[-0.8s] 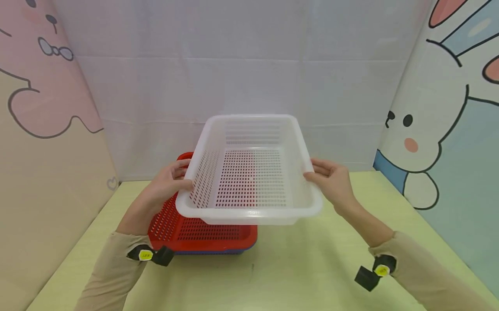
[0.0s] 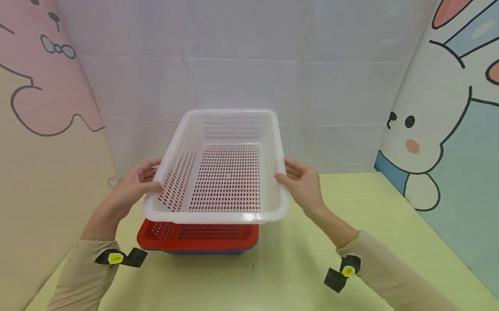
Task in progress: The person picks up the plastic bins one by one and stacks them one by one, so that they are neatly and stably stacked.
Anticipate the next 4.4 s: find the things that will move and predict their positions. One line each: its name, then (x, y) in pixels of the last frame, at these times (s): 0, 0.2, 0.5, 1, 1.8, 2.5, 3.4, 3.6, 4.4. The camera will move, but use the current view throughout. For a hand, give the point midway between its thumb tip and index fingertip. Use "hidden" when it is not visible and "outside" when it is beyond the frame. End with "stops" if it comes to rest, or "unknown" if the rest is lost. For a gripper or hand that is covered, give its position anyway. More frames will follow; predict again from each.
white perforated plastic bin: (222, 168) (216, 169) (208, 171) (206, 180) (207, 193) (206, 196) (206, 198) stops
left hand: (163, 175) (156, 176) (149, 177) (149, 183) (153, 195) (154, 199) (155, 201) stops
right hand: (278, 168) (272, 170) (263, 172) (258, 178) (254, 187) (252, 192) (251, 196) stops

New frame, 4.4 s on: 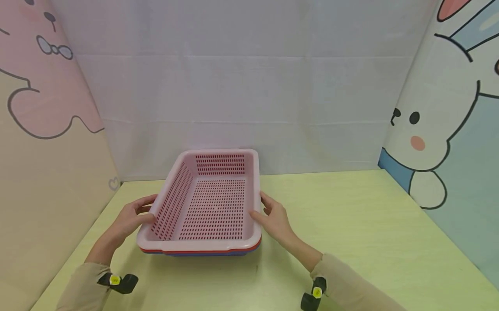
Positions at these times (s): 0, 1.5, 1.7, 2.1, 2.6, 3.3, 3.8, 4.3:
white perforated plastic bin: (208, 202) (224, 203) (224, 203) (230, 203) (237, 203) (245, 202) stops
red perforated plastic bin: (201, 251) (220, 254) (218, 254) (225, 254) (234, 254) (244, 254) stops
blue plastic bin: (206, 255) (223, 256) (223, 256) (229, 256) (237, 257) (246, 257) stops
left hand: (156, 206) (173, 207) (173, 207) (179, 207) (186, 207) (194, 206) stops
right hand: (253, 200) (271, 201) (271, 202) (278, 202) (284, 202) (292, 201) stops

